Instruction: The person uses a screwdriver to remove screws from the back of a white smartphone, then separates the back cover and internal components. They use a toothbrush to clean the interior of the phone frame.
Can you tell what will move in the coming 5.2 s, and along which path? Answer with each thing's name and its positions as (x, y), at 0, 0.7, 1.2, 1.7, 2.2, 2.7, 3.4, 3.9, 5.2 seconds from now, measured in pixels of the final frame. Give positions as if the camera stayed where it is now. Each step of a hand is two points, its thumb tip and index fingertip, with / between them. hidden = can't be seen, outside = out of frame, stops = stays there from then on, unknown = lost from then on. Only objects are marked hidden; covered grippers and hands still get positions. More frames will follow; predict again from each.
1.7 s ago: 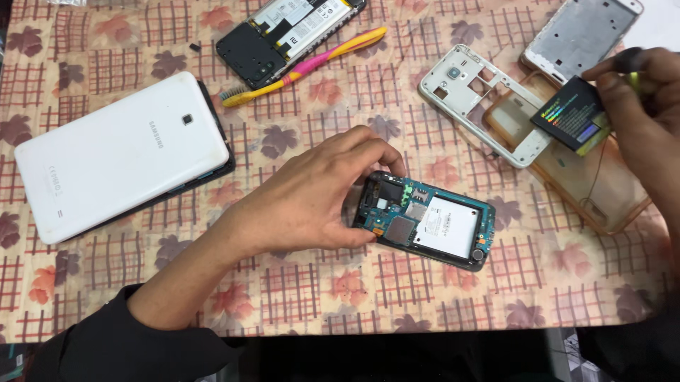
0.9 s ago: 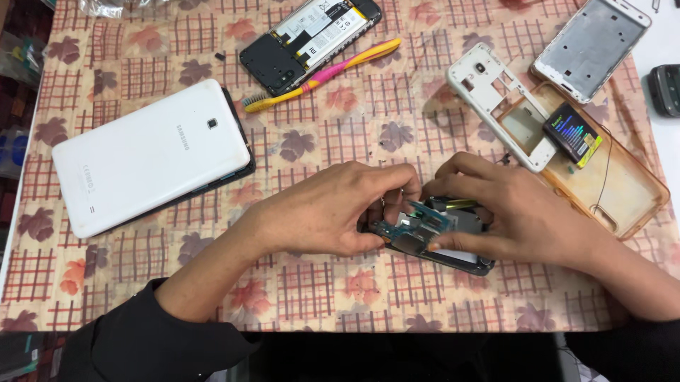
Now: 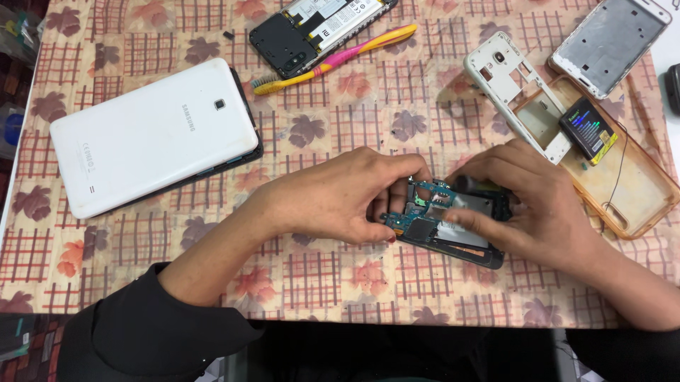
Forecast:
black and green screwdriver: (480, 188) (467, 199) (477, 192) (475, 191) (531, 173) (492, 205) (517, 159) (521, 163) (548, 146)
teal main circuit board: (421, 213) (415, 220) (418, 233) (423, 234) (459, 172) (453, 175) (445, 179) stops
black phone midframe: (450, 220) (443, 223) (445, 228) (447, 234) (448, 235) (453, 225) (467, 203) (464, 204) (486, 194)
narrow teal L-shaped circuit board: hidden hidden (492, 261) (494, 261) (503, 258) (518, 246) (539, 229) (531, 232) (551, 225)
copper-backed phone display: (462, 250) hidden hidden hidden hidden (465, 277) stops
left hand: (385, 233)/(411, 193) (387, 245)/(408, 182) (378, 225)/(373, 219) (378, 237)/(377, 231) (396, 238)/(421, 192) (423, 255)/(450, 170) (416, 238)/(474, 134) (412, 235)/(465, 117) (417, 246)/(470, 136)
right hand: (454, 217)/(463, 180) (451, 267)/(445, 173) (447, 251)/(447, 164) (448, 234)/(448, 175) (502, 171)/(512, 171) (475, 261)/(469, 175) (495, 188)/(487, 172) (494, 184)/(484, 170) (516, 168)/(507, 147)

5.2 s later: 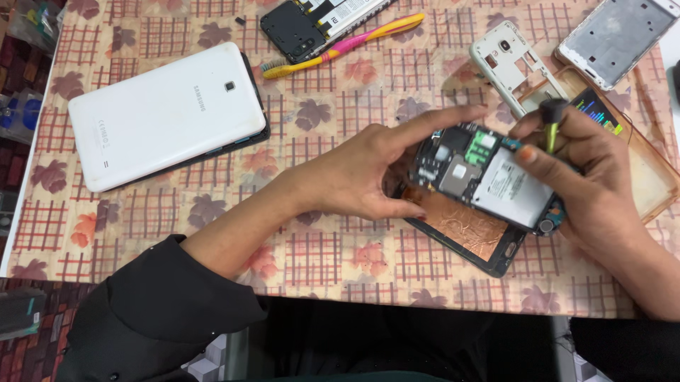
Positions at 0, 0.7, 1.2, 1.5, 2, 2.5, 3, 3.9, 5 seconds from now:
black and green screwdriver: (552, 129) (540, 157) (479, 228) (488, 253) (478, 255) (502, 253) (526, 240) (504, 194) (505, 140)
black phone midframe: (491, 178) (447, 119) (449, 133) (456, 139) (454, 135) (457, 124) (409, 62) (391, 42) outside
narrow teal L-shaped circuit board: (555, 207) (470, 195) (463, 205) (455, 208) hidden hidden hidden (479, 160) (486, 162)
left hand: (421, 226)/(474, 113) (446, 183)/(450, 158) (440, 190)/(441, 169) (442, 197)/(444, 178) (443, 192)/(446, 169) (445, 187)/(442, 165) (416, 118)/(413, 93) (416, 114)/(401, 66) (302, 6)/outside
right hand: (521, 152)/(512, 131) (491, 186)/(512, 131) (471, 216)/(470, 195) (458, 221)/(466, 200) (467, 209)/(468, 195) (484, 206)/(469, 193) (490, 182)/(504, 175) (476, 173)/(489, 165) (498, 141)/(507, 107)

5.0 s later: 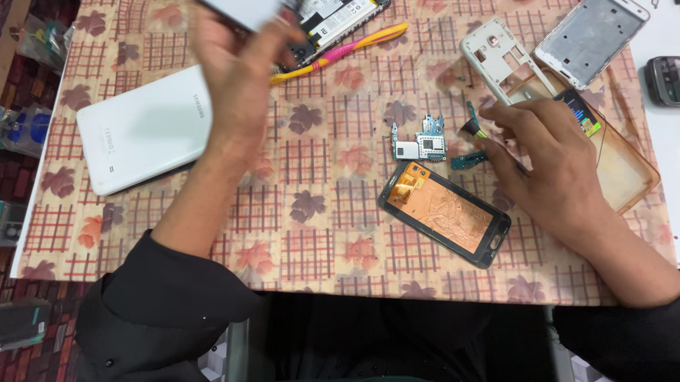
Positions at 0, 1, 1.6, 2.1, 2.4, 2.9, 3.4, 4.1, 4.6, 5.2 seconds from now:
black and green screwdriver: (491, 141) hidden (514, 161) stops
black phone midframe: (246, 11) (433, 132) (417, 119) (423, 131) (424, 131) (423, 130) (424, 134) (423, 127) (423, 129) (417, 110)
yellow and pink toothbrush: (336, 54) (340, 77) (534, 112) (499, 113) (495, 117) (485, 119) (500, 112) (488, 124) (500, 114) (493, 109)
left hand: (295, 20)/outside (417, 192)/(424, 152) (410, 141)/(414, 121) (404, 153)/(417, 125) (405, 154)/(415, 127) (406, 155)/(414, 129) (408, 159)/(418, 132) (411, 161)/(417, 137) (408, 157)/(413, 133) (407, 144)/(410, 119)
right hand: (483, 141)/(489, 109) (365, 72)/(366, 56) (555, 99)/(546, 90) (537, 98)/(537, 88) (533, 107)/(536, 97) (525, 105)/(529, 94) (527, 102)/(533, 87) (529, 106)/(538, 88) (543, 101)/(552, 89) (535, 100)/(545, 89)

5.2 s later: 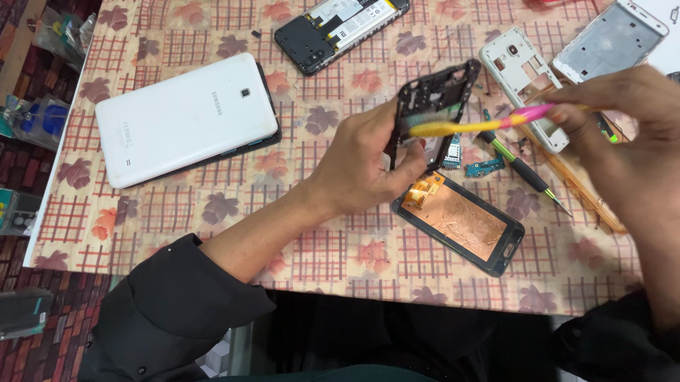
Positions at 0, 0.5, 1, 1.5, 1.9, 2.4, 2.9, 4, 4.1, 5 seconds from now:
black phone midframe: (432, 119) (430, 117) (428, 117) (428, 120) (425, 117) (425, 117) (423, 117) (421, 117) (423, 119) (427, 136)
yellow and pink toothbrush: (508, 121) (532, 112) (509, 123) (492, 133) (534, 112) (524, 120) (535, 104) (539, 108) (573, 85) (559, 105)
left hand: (420, 152)/(425, 127) (418, 149)/(424, 123) (421, 154)/(420, 129) (424, 158)/(424, 125) (411, 148)/(420, 118) (411, 147)/(417, 124) (410, 149)/(418, 123) (409, 146)/(415, 110) (410, 149)/(418, 110) (408, 158)/(425, 117)
right hand: (549, 113)/(559, 103) (563, 105)/(571, 96) (542, 116)/(548, 103) (522, 118)/(526, 105) (564, 100)/(575, 88) (561, 110)/(566, 101) (560, 100)/(566, 91) (579, 97)/(585, 90) (603, 89)/(604, 81) (601, 96)/(599, 89)

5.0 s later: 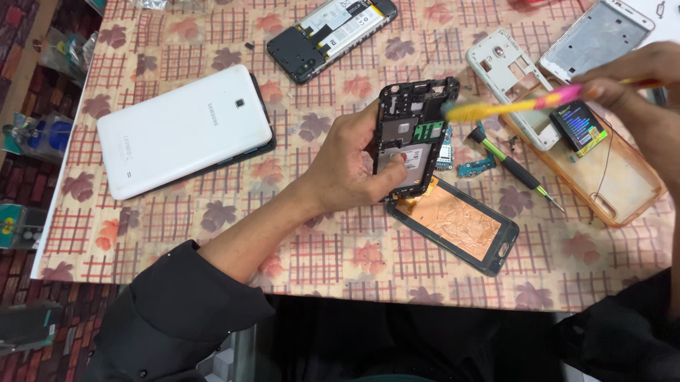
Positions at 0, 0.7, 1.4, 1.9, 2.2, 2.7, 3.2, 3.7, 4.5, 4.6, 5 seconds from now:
black phone midframe: (414, 137) (412, 136) (418, 138) (423, 141) (422, 140) (417, 134) (422, 136) (424, 146) (425, 147) (423, 144) (421, 142)
yellow and pink toothbrush: (545, 102) (527, 112) (546, 100) (523, 111) (521, 119) (522, 108) (534, 110) (485, 134) (507, 117) (538, 94) (522, 94)
left hand: (397, 159)/(411, 119) (397, 159)/(409, 116) (402, 160)/(414, 120) (407, 167)/(420, 129) (406, 168)/(422, 127) (406, 160)/(413, 126) (407, 166)/(419, 129) (411, 171)/(424, 133) (410, 171)/(422, 133) stops
right hand: (585, 91)/(584, 85) (572, 101)/(580, 95) (592, 81)/(588, 75) (557, 107)/(569, 97) (571, 115)/(576, 103) (591, 98)/(588, 95) (598, 90)/(593, 89) (528, 111)/(538, 105) (557, 102)/(559, 92) (574, 87)/(573, 80) (562, 92)/(555, 83)

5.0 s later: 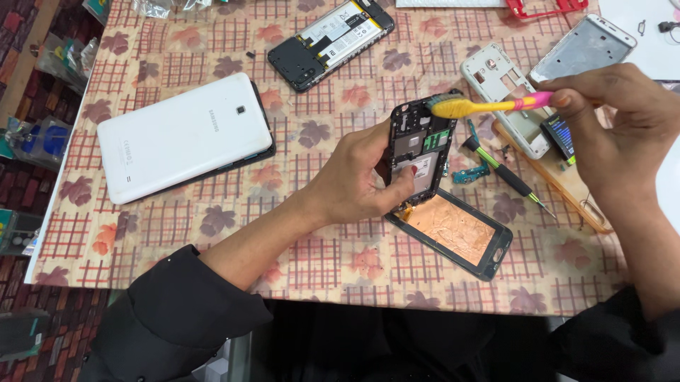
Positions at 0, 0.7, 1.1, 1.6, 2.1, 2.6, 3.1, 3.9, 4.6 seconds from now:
black phone midframe: (421, 150) (422, 150) (407, 141) (393, 135) (388, 130) (379, 126) (369, 116) (374, 119) (370, 111)
yellow and pink toothbrush: (517, 104) (489, 124) (480, 133) (480, 135) (482, 134) (484, 156) (484, 151) (449, 168) (491, 147)
left hand: (409, 174)/(419, 139) (409, 173)/(417, 140) (388, 134)/(397, 136) (366, 107)/(390, 115) (361, 102)/(373, 119) (353, 97)/(375, 105) (339, 90)/(363, 93) (349, 97)/(362, 105) (341, 88)/(358, 93)
right hand: (556, 103)/(549, 94) (524, 113)/(525, 110) (517, 120)/(520, 113) (513, 122)/(515, 113) (517, 125)/(518, 114) (518, 138)/(515, 130) (521, 134)/(519, 120) (492, 151)/(490, 138) (526, 129)/(524, 124)

